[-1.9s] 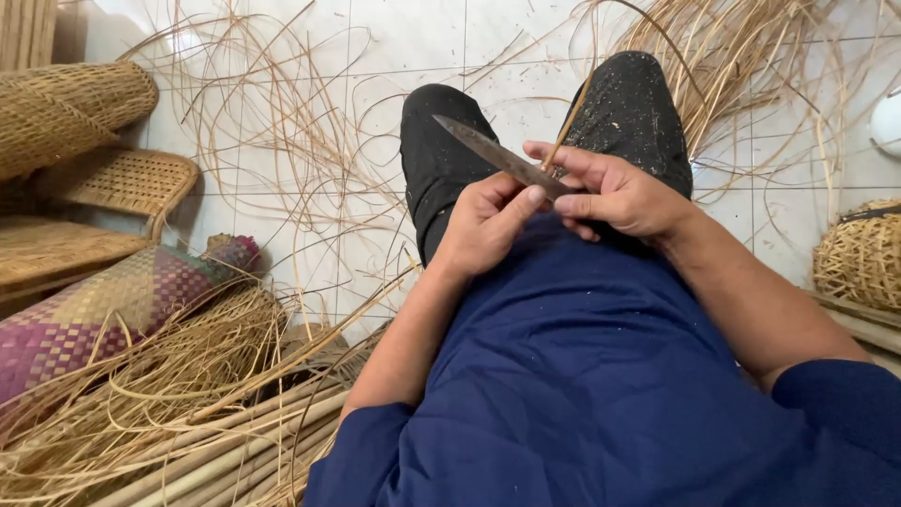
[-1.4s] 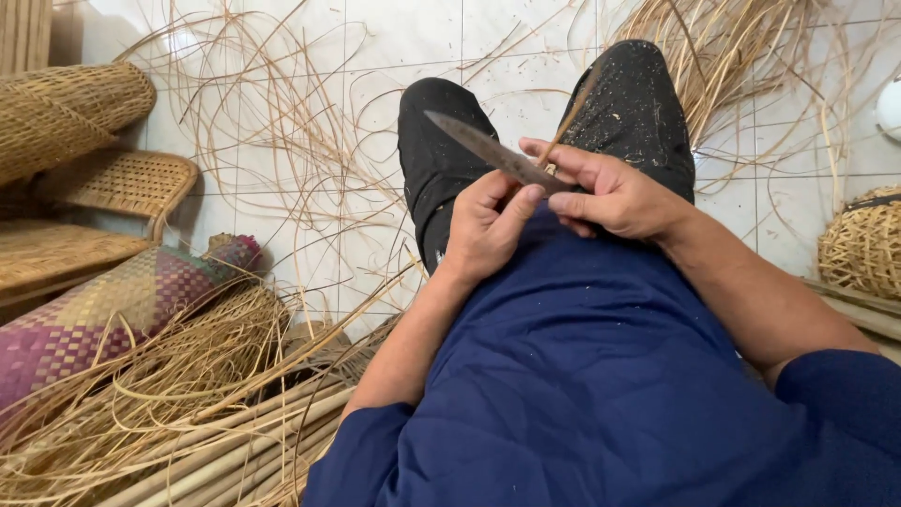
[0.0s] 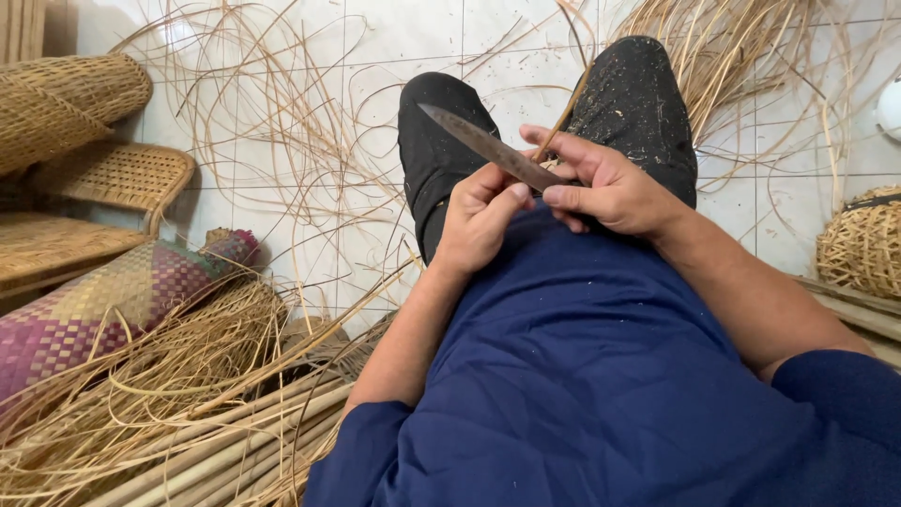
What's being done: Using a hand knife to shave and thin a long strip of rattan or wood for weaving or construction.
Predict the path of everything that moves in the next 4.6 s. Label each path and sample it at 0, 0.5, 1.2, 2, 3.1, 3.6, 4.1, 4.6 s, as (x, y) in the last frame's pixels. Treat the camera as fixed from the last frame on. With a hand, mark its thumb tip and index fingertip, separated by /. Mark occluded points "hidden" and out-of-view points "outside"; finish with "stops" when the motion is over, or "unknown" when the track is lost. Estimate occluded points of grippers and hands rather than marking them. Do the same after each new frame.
pointed knife with black handle: (525, 169) (524, 162) (522, 159) (579, 141) (529, 159) (524, 153) (639, 126) (648, 92)
long thin rattan strip: (550, 138) (550, 138) (547, 138) (540, 142) (524, 133) (546, 134) (533, 126) (558, 142)
left hand: (526, 181)/(537, 186) (524, 175)/(526, 178) (521, 172)/(521, 175) (519, 173)/(525, 175) (517, 167)/(520, 164) (519, 169)/(525, 168) (506, 171)/(512, 171) (510, 197)/(516, 189)
right hand: (545, 195)/(519, 131) (543, 193)/(518, 140) (538, 188)/(513, 140) (570, 171)/(540, 115) (559, 191)/(524, 131) (540, 181)/(516, 143) (635, 151)/(597, 112) (628, 99)/(611, 117)

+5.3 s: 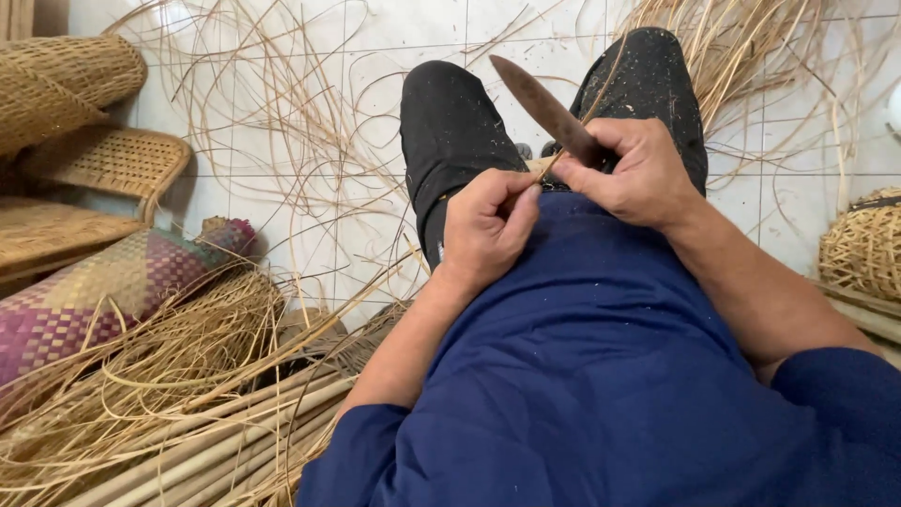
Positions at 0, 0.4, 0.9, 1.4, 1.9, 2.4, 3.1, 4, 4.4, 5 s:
pointed knife with black handle: (574, 137) (693, 88) (576, 133) (534, 166) (624, 107) (566, 139) (537, 154) (528, 151) (524, 146) (523, 157)
long thin rattan strip: (550, 162) (567, 135) (578, 130) (564, 136) (567, 124) (580, 120) (566, 130) (555, 131) stops
left hand: (533, 188)/(535, 175) (526, 188)/(530, 188) (532, 179)/(538, 181) (526, 178)/(530, 179) (525, 183)/(529, 185) (531, 177)/(535, 176) (527, 174)/(529, 166) (545, 163)/(552, 164) (530, 162)/(532, 159) (537, 177)/(534, 178)
right hand: (563, 157)/(581, 167) (671, 48)/(686, 66) (591, 168)/(556, 125) (558, 197)/(526, 155) (609, 123)/(588, 76) (586, 167)/(553, 121) (560, 188)/(523, 142) (551, 184)/(521, 127) (542, 178)/(518, 120) (547, 189)/(516, 125)

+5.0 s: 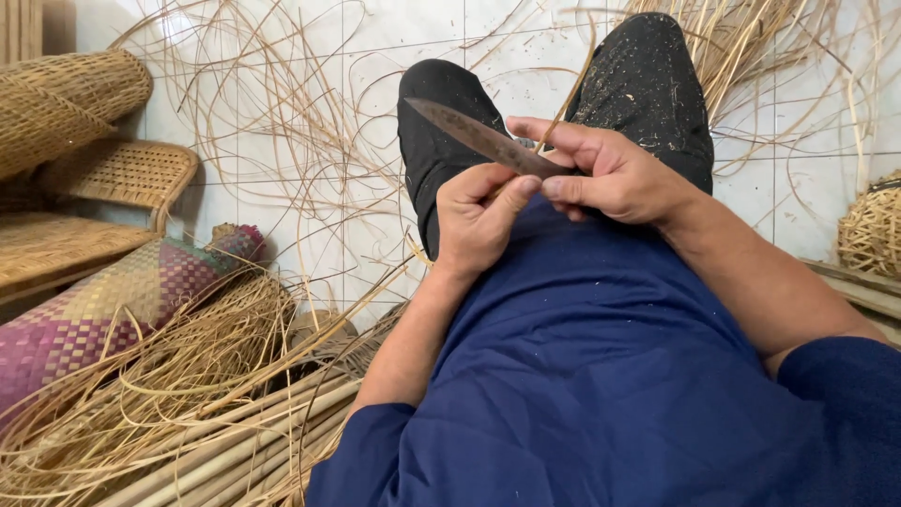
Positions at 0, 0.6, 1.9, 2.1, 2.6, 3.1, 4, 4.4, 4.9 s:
pointed knife with black handle: (518, 156) (523, 160) (597, 79) (522, 159) (581, 136) (649, 75) (776, 66) (785, 51) (800, 27)
long thin rattan strip: (549, 130) (557, 137) (550, 115) (541, 129) (544, 129) (557, 111) (574, 100) (547, 32) (643, 42)
left hand: (533, 177)/(530, 177) (534, 170)/(547, 174) (515, 165)/(522, 158) (510, 157)/(519, 162) (519, 168)/(523, 155) (516, 172)/(517, 155) (474, 208)/(484, 203) (269, 128)/(264, 132) (449, 189)/(426, 126)
right hand: (544, 188)/(510, 124) (553, 192)/(519, 127) (608, 111)/(563, 57) (550, 189)/(508, 133) (579, 163)/(539, 105) (639, 57)/outside outside/(790, 15) unknown

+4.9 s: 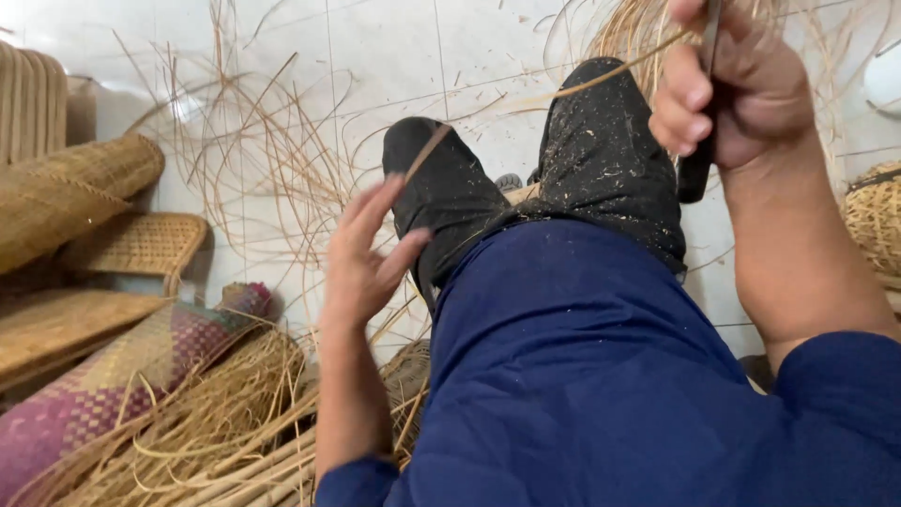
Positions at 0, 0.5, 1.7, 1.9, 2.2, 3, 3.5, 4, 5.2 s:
pointed knife with black handle: (707, 63) (678, 86) (652, 87) (571, 151) (524, 206) (546, 178) (593, 116) (632, 93) (593, 129)
long thin rattan strip: (577, 89) (573, 146) (563, 149) (546, 177) (551, 172) (532, 200) (548, 192) (548, 184) (522, 182)
left hand: (426, 233)/(400, 179) (544, 194)/(544, 172) (494, 223)/(501, 221) (506, 223)/(509, 214) (515, 222)/(516, 217) (513, 237)/(510, 230) (500, 265)/(501, 261) (465, 270)/(467, 267) (485, 242)/(491, 245)
right hand: (715, 50)/(679, 12) (681, 112)/(641, 82) (649, 93)/(606, 58) (583, 173)/(541, 133) (558, 227)/(517, 187) (550, 218)/(544, 199) (569, 142)/(565, 133) (608, 100)/(612, 92) (567, 162)/(568, 140)

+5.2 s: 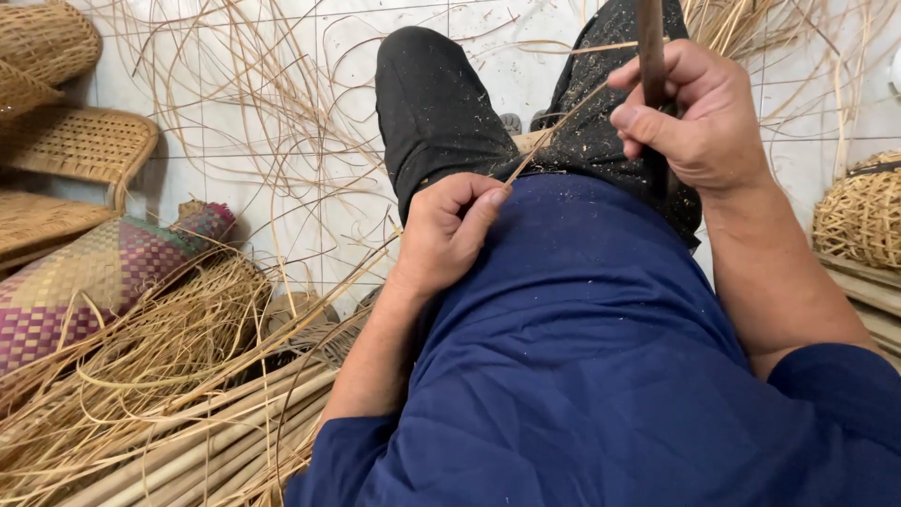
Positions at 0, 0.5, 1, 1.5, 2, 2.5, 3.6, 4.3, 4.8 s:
pointed knife with black handle: (652, 73) (712, 37) (695, 48) (676, 53) (579, 122) (543, 145) (533, 155) (524, 145) (525, 144)
long thin rattan strip: (555, 128) (581, 132) (587, 154) (603, 141) (559, 132) (568, 122) (556, 127) (544, 123) (545, 121)
left hand: (501, 194)/(505, 197) (496, 205)/(511, 214) (493, 215)/(502, 201) (570, 188)/(587, 173) (543, 152)/(545, 155) (553, 156)/(562, 166) (557, 164)/(550, 175) (537, 167)/(536, 171) (538, 159)/(534, 167)
right hand: (611, 110)/(617, 84) (663, 50)/(671, 28) (647, 58)/(665, 26) (629, 73)/(643, 46) (606, 163)/(576, 111) (565, 178)/(534, 123) (557, 182)/(513, 131) (547, 178)/(524, 107) (550, 176)/(544, 119)

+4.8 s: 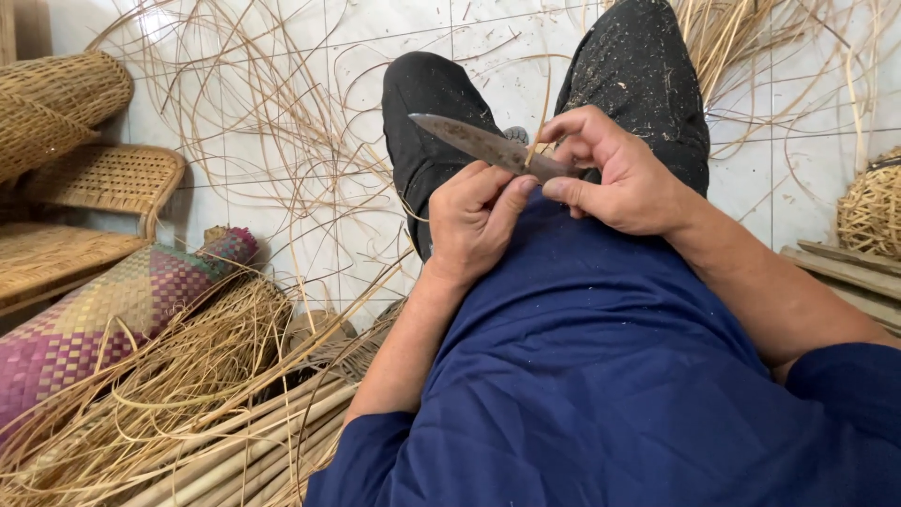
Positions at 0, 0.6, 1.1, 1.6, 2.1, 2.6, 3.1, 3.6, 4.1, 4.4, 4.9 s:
pointed knife with black handle: (521, 159) (538, 172) (536, 169) (696, 73) (683, 77) (660, 76) (678, 79) (536, 154) (539, 180) (677, 76) (713, 82)
long thin rattan strip: (538, 137) (542, 145) (547, 136) (559, 128) (559, 114) (571, 113) (573, 126) (555, 138) (561, 144) (585, 146) (596, 157)
left hand: (531, 173)/(529, 181) (524, 183)/(537, 174) (525, 184)/(550, 153) (508, 205)/(529, 165) (500, 198)/(517, 160) (512, 197)/(526, 159) (494, 193)/(509, 194) (519, 179)/(511, 190) (512, 197)/(513, 188) (501, 218)/(506, 218) (515, 222)/(512, 218)
right hand: (547, 189)/(538, 135) (574, 196)/(545, 165) (568, 189)/(535, 155) (692, 30)/(702, 38) (673, 53)/(641, 9) (649, 67)/(611, 25) (662, 73)/(630, 13) (572, 188)/(530, 146) (573, 208)/(528, 158) (684, 96)/(638, 41) (726, 95)/(682, 34)

